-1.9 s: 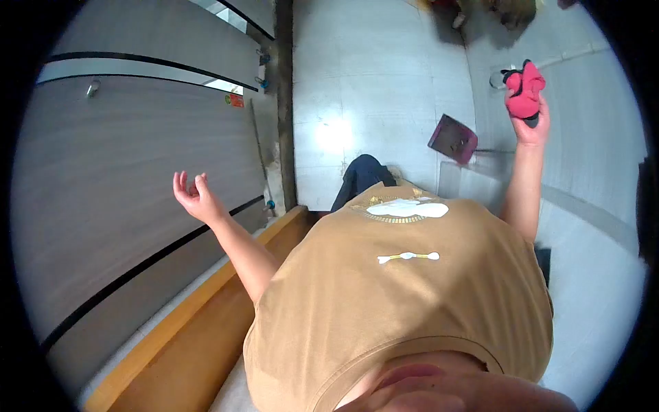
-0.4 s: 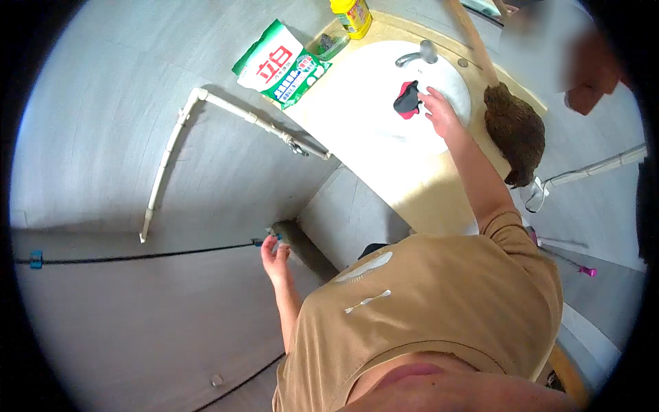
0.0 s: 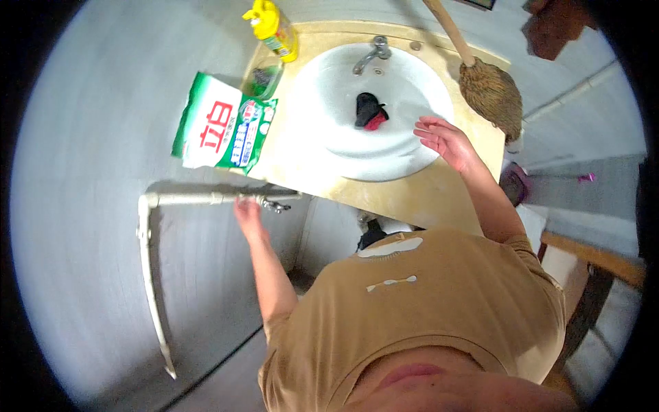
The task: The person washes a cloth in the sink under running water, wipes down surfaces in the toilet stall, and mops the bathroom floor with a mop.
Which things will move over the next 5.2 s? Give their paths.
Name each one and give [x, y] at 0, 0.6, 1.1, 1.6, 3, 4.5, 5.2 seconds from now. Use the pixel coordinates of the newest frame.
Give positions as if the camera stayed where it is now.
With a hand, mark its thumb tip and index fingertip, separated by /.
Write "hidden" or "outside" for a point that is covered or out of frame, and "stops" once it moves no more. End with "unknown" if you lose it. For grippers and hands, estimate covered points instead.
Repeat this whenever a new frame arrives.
green and white detergent bag: [223, 126] [226, 122] [391, 125] [417, 122] [421, 122] [224, 133] [227, 127]
wooden-handled mop: [466, 57] [466, 57] [466, 57] [466, 57] [466, 57] [607, 141] [434, 165]
left hand: [253, 201]/[240, 198] [211, 153]/[216, 148] [354, 144]/[367, 143] [391, 140]/[405, 140] [389, 135]/[400, 134] [231, 169]/[224, 168] [208, 230]/[196, 215]
right hand: [434, 126]/[423, 119] [407, 157]/[401, 149] [422, 172]/[427, 155] [446, 153]/[448, 151] [449, 161]/[449, 156] [596, 127]/[599, 128] [277, 261]/[298, 240]

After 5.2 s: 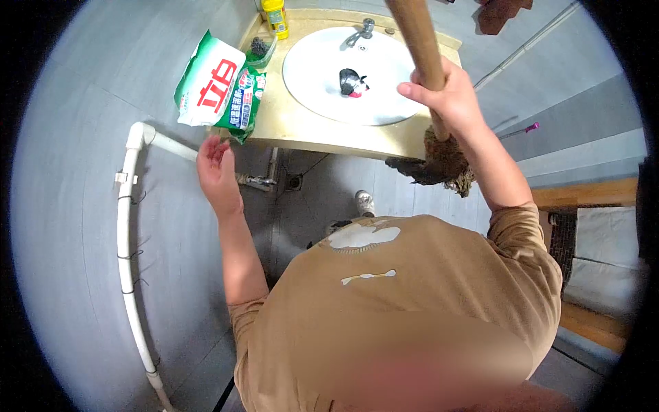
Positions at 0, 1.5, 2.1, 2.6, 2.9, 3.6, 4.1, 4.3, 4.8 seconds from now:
pink and black cloth: [353, 82] [353, 82] [353, 82] [353, 82] [353, 82] [353, 82] [353, 82] [358, 80] [342, 59]
wooden-handled mop: [436, 93] [205, 118] [206, 81] [206, 72] [234, 37] [237, 13] stops
left hand: [229, 152]/[213, 137] [220, 108]/[210, 111] [216, 70]/[204, 77] [221, 71]/[202, 76] [241, 54]/[223, 43] [341, 52]/[347, 51] [356, 66]/[356, 67] [356, 80]/[351, 81] [345, 57]/[343, 57]
right hand: [401, 89]/[411, 77] [363, 126]/[358, 125] [402, 122]/[397, 120] [410, 90]/[406, 88] [382, 42]/[386, 39] [363, 25]/[367, 23] [364, 24]/[367, 20] [375, 44]/[376, 33] [345, 58]/[341, 61]

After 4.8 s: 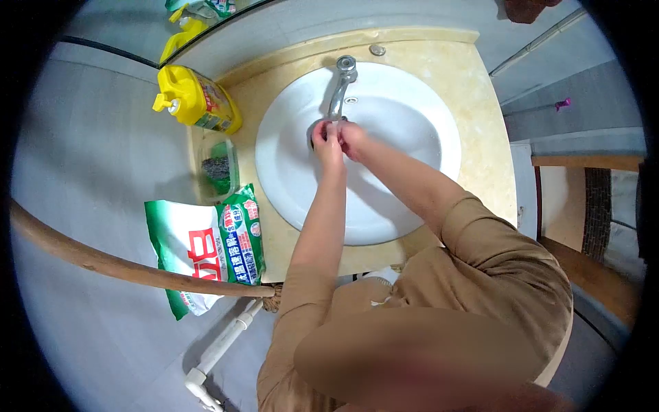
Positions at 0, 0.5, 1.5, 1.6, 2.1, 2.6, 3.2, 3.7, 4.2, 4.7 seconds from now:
pink and black cloth: [331, 132] [330, 140] [337, 151] [338, 152] [355, 134] [341, 129] [343, 137] [345, 126] [352, 150] [345, 134]
left hand: [333, 126]/[330, 123] [321, 125]/[326, 119] [346, 134]/[337, 124] [323, 130]/[328, 123] [355, 139]/[350, 128] [351, 137]/[339, 123] [332, 134]/[337, 129] [335, 131]/[335, 123] [347, 128]/[353, 125] [316, 128]/[321, 134]
right hand: [332, 120]/[328, 124] [335, 133]/[327, 135] [343, 137]/[333, 142] [342, 138]/[331, 143] [355, 122]/[342, 123] [342, 133]/[336, 133] [347, 121]/[341, 120] [336, 131]/[332, 127] [337, 120]/[342, 126] [360, 111]/[360, 114]

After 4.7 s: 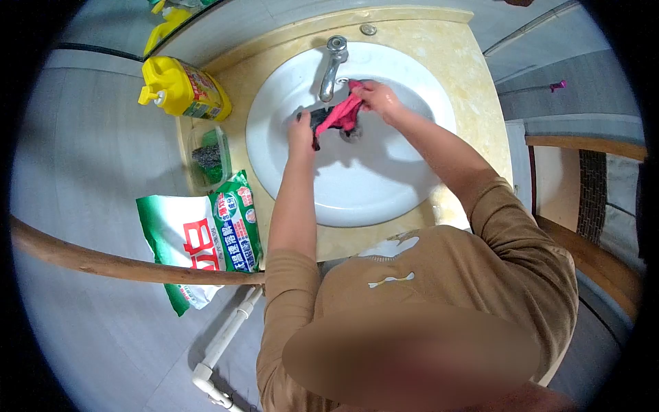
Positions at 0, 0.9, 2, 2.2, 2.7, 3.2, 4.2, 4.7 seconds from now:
pink and black cloth: [338, 115] [353, 129] [343, 119] [345, 115] [322, 124] [339, 122] [336, 128] [329, 128]
left hand: [308, 110]/[313, 116] [296, 132]/[296, 130] [310, 125]/[292, 118] [311, 129]/[300, 125] [302, 135]/[297, 131] [305, 133]/[316, 132] [312, 115]/[317, 112] [307, 134]/[297, 129]
right hand: [352, 91]/[352, 94] [367, 105]/[366, 107] [352, 140]/[342, 127] [339, 141]/[329, 121] [325, 151]/[311, 140] [323, 136]/[317, 131] [336, 104]/[344, 107] [340, 157]/[329, 143]

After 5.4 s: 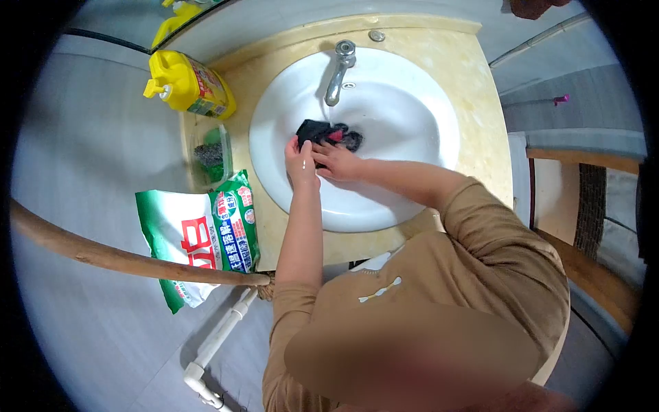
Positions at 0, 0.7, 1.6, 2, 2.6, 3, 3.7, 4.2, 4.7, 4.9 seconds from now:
pink and black cloth: [329, 135] [365, 105] [328, 142] [326, 140] [319, 143] [344, 133] [322, 129] [344, 121] [342, 123] [316, 126]
left hand: [308, 142]/[298, 137] [304, 148]/[293, 142] [314, 129]/[327, 128] [308, 133]/[327, 132] [302, 134]/[317, 129] [322, 120]/[329, 117] [309, 120]/[323, 116] [326, 106]/[327, 102] [326, 116]/[339, 110] [312, 117]/[324, 110]
right hand: [328, 169]/[314, 152] [371, 133]/[353, 121] [327, 124]/[333, 129] [321, 151]/[326, 153] [316, 144]/[312, 145] [343, 111]/[347, 111] [320, 140]/[322, 145] [343, 97]/[331, 98] [338, 115]/[330, 111] [321, 137]/[316, 123]

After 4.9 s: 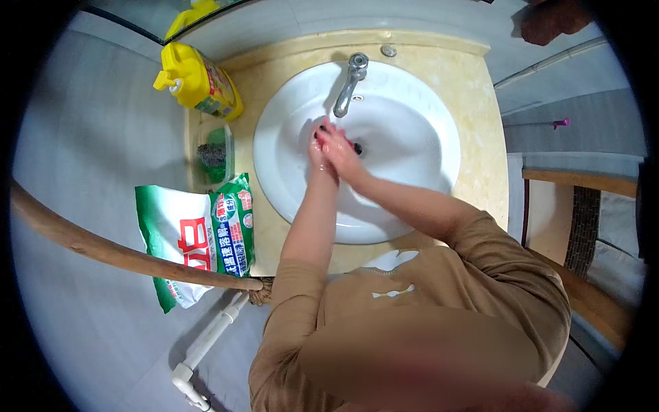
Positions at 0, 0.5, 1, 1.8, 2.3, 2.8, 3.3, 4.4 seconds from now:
pink and black cloth: [322, 136] [352, 127] [347, 143] [366, 129] [342, 140] [339, 129] [394, 124] [311, 143]
left hand: [319, 126]/[331, 120] [350, 131]/[339, 117] [332, 124]/[327, 125] [306, 152]/[305, 122] [310, 154]/[303, 141] [305, 155]/[301, 145] [304, 158]/[301, 148] [300, 165]/[289, 154]
right hand: [327, 147]/[323, 133] [351, 105]/[338, 112] [343, 114]/[336, 121] [435, 89]/[407, 91] [357, 165]/[341, 153] [319, 157]/[317, 140] [417, 143]/[419, 139] [300, 166]/[297, 155]

